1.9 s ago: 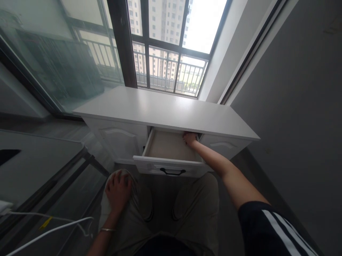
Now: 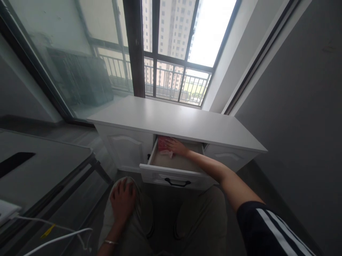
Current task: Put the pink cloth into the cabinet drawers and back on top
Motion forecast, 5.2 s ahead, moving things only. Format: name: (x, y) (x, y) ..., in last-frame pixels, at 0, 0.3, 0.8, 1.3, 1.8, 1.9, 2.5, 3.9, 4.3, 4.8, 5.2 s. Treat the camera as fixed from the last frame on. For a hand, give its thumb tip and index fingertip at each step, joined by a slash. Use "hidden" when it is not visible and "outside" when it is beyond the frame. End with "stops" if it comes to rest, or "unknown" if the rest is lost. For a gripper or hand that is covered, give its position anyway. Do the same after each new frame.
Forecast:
pink cloth: (165, 146) (163, 141) (175, 147) (188, 153) (221, 170) (227, 173) (222, 176) (219, 180) (219, 181) stops
white drawer with black handle: (177, 178) (177, 178) (177, 178) (177, 178) (177, 178) (177, 178) (177, 178) (177, 167) (179, 154) (180, 147) (179, 147)
left hand: (132, 188)/(132, 184) (132, 187)/(132, 184) (134, 187)/(134, 183) (133, 188)/(133, 185) (133, 188)/(132, 184) (133, 188)/(132, 184) (135, 186)/(131, 183) (183, 175)/(182, 176) (184, 160)/(182, 161) (185, 151)/(183, 151) (184, 151)/(184, 151)
right hand: (172, 149)/(167, 148) (170, 147)/(165, 143) (189, 150)/(188, 148) (191, 153)/(192, 153) unknown

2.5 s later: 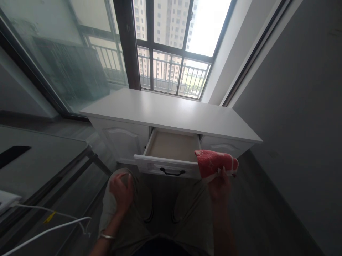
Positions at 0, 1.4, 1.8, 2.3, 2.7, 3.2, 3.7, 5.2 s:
pink cloth: (215, 164) (213, 169) (212, 170) (214, 170) (213, 171) (210, 176) (216, 176) (201, 177)
white drawer with black handle: (172, 168) (173, 157) (174, 146) (176, 139) stops
white drawer with black handle: hidden hidden hidden (174, 154) (174, 154) (174, 154) (172, 154) (168, 180)
left hand: (130, 176)/(127, 173) (179, 165)/(177, 166) (180, 151)/(178, 152) (181, 142)/(179, 142) (180, 143)/(180, 142) (177, 144)/(178, 142) (175, 160)/(175, 155) (170, 197)/(172, 187)
right hand: (222, 168)/(222, 162) (217, 172)/(219, 166) (217, 171)/(219, 166) (217, 174)/(220, 169) (217, 176)/(218, 170) (219, 184)/(222, 179) (224, 183)/(223, 177) (208, 183)/(206, 178)

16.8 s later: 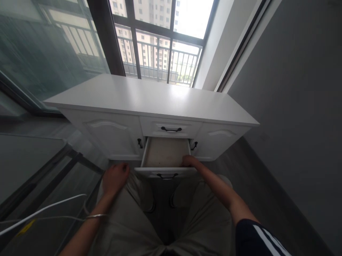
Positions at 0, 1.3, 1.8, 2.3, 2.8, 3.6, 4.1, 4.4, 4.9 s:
pink cloth: hidden (209, 153) (206, 152) (204, 151) (202, 150) (199, 149) (199, 148) (201, 146) (208, 144)
white drawer with black handle: (167, 173) (167, 174) (167, 172) (167, 159) (167, 147) (168, 144) stops
left hand: (127, 166)/(126, 166) (166, 180)/(168, 178) (173, 178)/(173, 177) (171, 166)/(172, 164) (171, 154)/(172, 151) (170, 150)/(171, 146) (140, 154)/(140, 152) (133, 161)/(131, 162) (131, 160)/(131, 163)

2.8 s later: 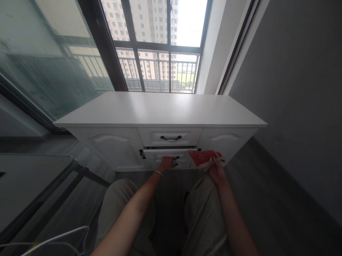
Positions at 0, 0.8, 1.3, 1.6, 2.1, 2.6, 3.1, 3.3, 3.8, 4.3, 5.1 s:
pink cloth: (205, 158) (202, 157) (202, 156) (204, 153) (211, 151) (194, 103) (187, 114) stops
left hand: (174, 164)/(175, 160) (172, 159)/(174, 155) (140, 166)/(141, 164) (133, 174)/(132, 175) (131, 173)/(132, 175) (131, 173)/(132, 175) (132, 173)/(133, 175) (132, 173)/(133, 175) (133, 172)/(134, 175) (133, 173)/(133, 176) (132, 174)/(131, 176)
right hand: (212, 158)/(214, 156) (209, 157)/(210, 155) (207, 155)/(208, 154) (208, 155)/(209, 153) (213, 149)/(214, 149) (191, 114)/(191, 103) (176, 121)/(181, 113) (175, 124)/(180, 112) (200, 148)/(197, 154) (196, 157)/(199, 163) unknown

